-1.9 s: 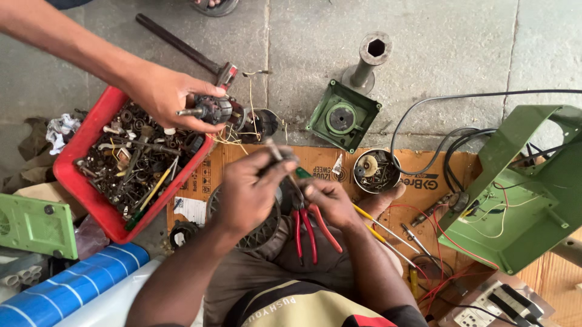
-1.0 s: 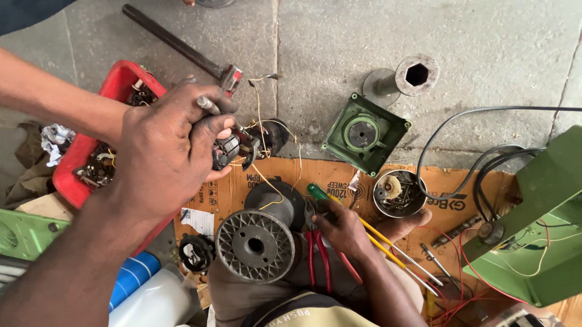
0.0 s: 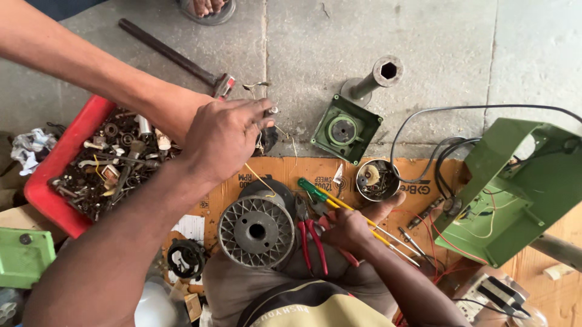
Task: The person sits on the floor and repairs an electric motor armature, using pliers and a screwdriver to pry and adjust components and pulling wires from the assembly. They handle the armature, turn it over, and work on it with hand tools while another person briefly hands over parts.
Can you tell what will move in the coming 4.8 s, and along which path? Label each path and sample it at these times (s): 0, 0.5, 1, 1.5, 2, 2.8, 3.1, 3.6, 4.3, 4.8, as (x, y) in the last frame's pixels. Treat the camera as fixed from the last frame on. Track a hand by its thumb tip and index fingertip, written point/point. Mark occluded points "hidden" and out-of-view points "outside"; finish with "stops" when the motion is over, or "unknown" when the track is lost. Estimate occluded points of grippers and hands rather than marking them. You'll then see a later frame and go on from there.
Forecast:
red-handled combination pliers: (308, 233) (308, 233) (308, 233) (308, 233) (300, 212) (306, 245) (334, 227) (331, 115) (379, 126) (362, 191)
salmon-handled cutting pliers: (333, 232) (349, 182) (349, 219) (341, 200) (338, 207) stops
short steel punch: (271, 111) (273, 111) (264, 97) (255, 101) (259, 98) (267, 96) (285, 105) (287, 96) (277, 100) (265, 81)
left hand: (266, 121)/(271, 104) (271, 113)/(278, 99) (266, 106)/(268, 90) (259, 109)/(259, 106) (255, 106)/(260, 86) (264, 104)/(267, 91) (274, 112)/(282, 96) (272, 108)/(281, 97) (270, 104)/(280, 94) (270, 93)/(274, 79)
right hand: (321, 230)/(333, 216) (348, 223)/(340, 179) (357, 252)/(339, 219) (340, 226)/(342, 207) (289, 240)/(298, 212) (295, 238)/(293, 212) (338, 244)/(316, 207) (343, 161)/(335, 101) (358, 167)/(357, 139) (350, 218)/(349, 200)

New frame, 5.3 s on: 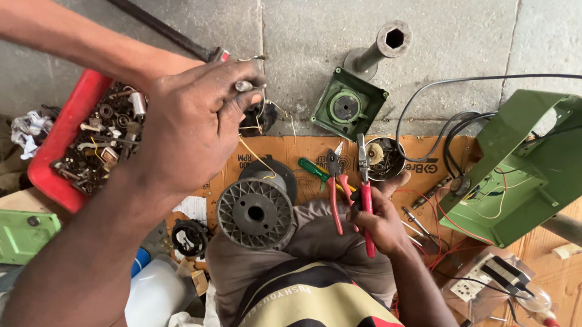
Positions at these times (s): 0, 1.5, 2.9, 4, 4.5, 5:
red-handled combination pliers: (366, 193) (383, 240) (455, 142) (376, 268) (379, 273) (375, 283)
short steel punch: (244, 87) hidden (291, 67) (274, 135) (292, 97) (285, 100)
left hand: (252, 96)/(258, 75) (232, 91)/(224, 98) (279, 76)/(285, 70) (294, 133)/(289, 120) (306, 81)/(300, 86) (300, 96)/(293, 95)
right hand: (355, 216)/(353, 199) (372, 266)/(370, 256) (308, 158)/(343, 91) (375, 292)/(369, 280) (380, 294)/(365, 278) (374, 305)/(357, 283)

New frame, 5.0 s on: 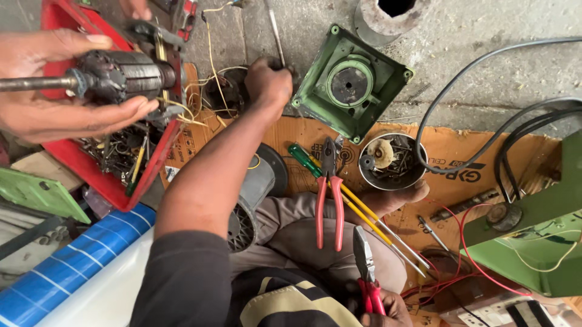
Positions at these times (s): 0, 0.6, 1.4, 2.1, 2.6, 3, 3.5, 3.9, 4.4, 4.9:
red-handled combination pliers: (369, 286) (380, 263) (394, 266) (389, 265) (388, 268) (391, 265) stops
long thin steel rod: (276, 35) (255, 120) (57, 192) hidden hidden hidden (107, 90) hidden hidden hidden
left hand: (295, 58)/(286, 57) (267, 131)/(271, 120) (52, 182)/(70, 193) (108, 105)/(114, 114) (145, 60)/(154, 74) (135, 85)/(136, 92) (124, 106)/(120, 113) (16, 152)/(34, 172) outside outside/(6, 189)
right hand: (357, 315)/(348, 283) (375, 291)/(363, 270) (385, 292)/(378, 258) stops

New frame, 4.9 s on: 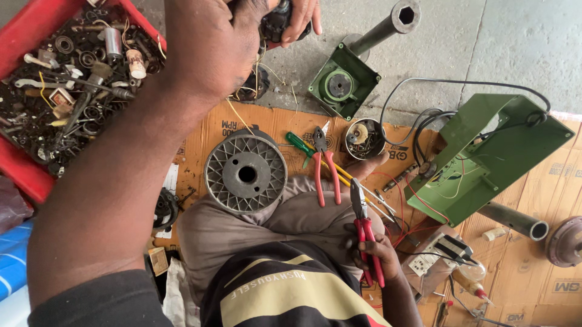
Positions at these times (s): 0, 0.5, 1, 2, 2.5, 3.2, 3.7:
red-handled combination pliers: (364, 227) (364, 223) (357, 46) (482, 2) (486, 103) (447, 131) (418, 116)
long thin steel rod: hidden (273, 1) outside outside outside outside (278, 3)
left hand: outside/(270, 22) outside/(272, 32) outside/(264, 15) outside outside outside/(242, 15) (265, 9)/(277, 7)
right hand: (364, 246)/(349, 229) (363, 240)/(352, 228) (326, 116)/(379, 13) (394, 94)/(424, 58) (428, 153)/(451, 129) (411, 176)/(429, 147) (388, 169)/(406, 141)

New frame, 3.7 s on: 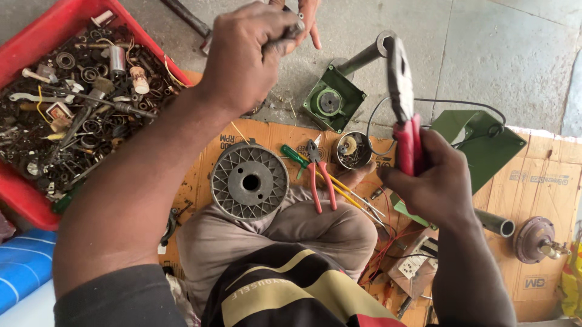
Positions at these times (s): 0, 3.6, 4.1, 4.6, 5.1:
red-handled combination pliers: (406, 125) (364, 233) (363, 233) (358, 233) (355, 229)
right hand: (383, 172)/(397, 146) (357, 263)/(347, 251) (356, 262)/(347, 250) (353, 263)/(344, 250) (350, 254)/(340, 243)

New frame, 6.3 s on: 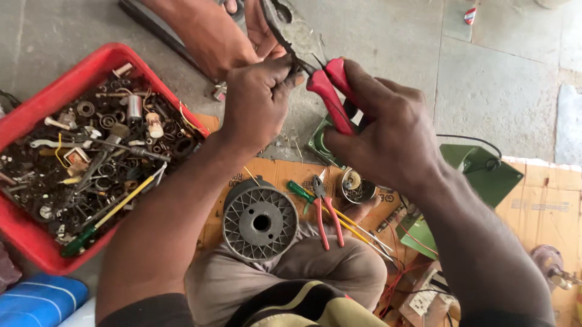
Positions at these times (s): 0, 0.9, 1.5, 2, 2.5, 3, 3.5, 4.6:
red-handled combination pliers: (320, 73) (445, 84) (446, 109) (423, 111) (365, 85) (432, 113) (404, 198) (361, 297)
long thin steel rod: (296, 64) (289, 66) (301, 61) (312, 66) (323, 70) (300, 87) hidden (245, 184)
left hand: (298, 75)/(300, 70) (287, 74)/(285, 79) (307, 69)/(309, 57) (315, 74)/(318, 62) (317, 79)/(326, 64) (312, 86)/(312, 83) (290, 63)/(282, 88) (196, 175)/(197, 170)
right hand: (334, 133)/(343, 60) (405, 145)/(425, 116) (407, 161)/(427, 129) (394, 166)/(412, 141) (361, 141)/(374, 93) (389, 162)/(405, 139) (393, 236)/(393, 207) (379, 320)/(370, 318)

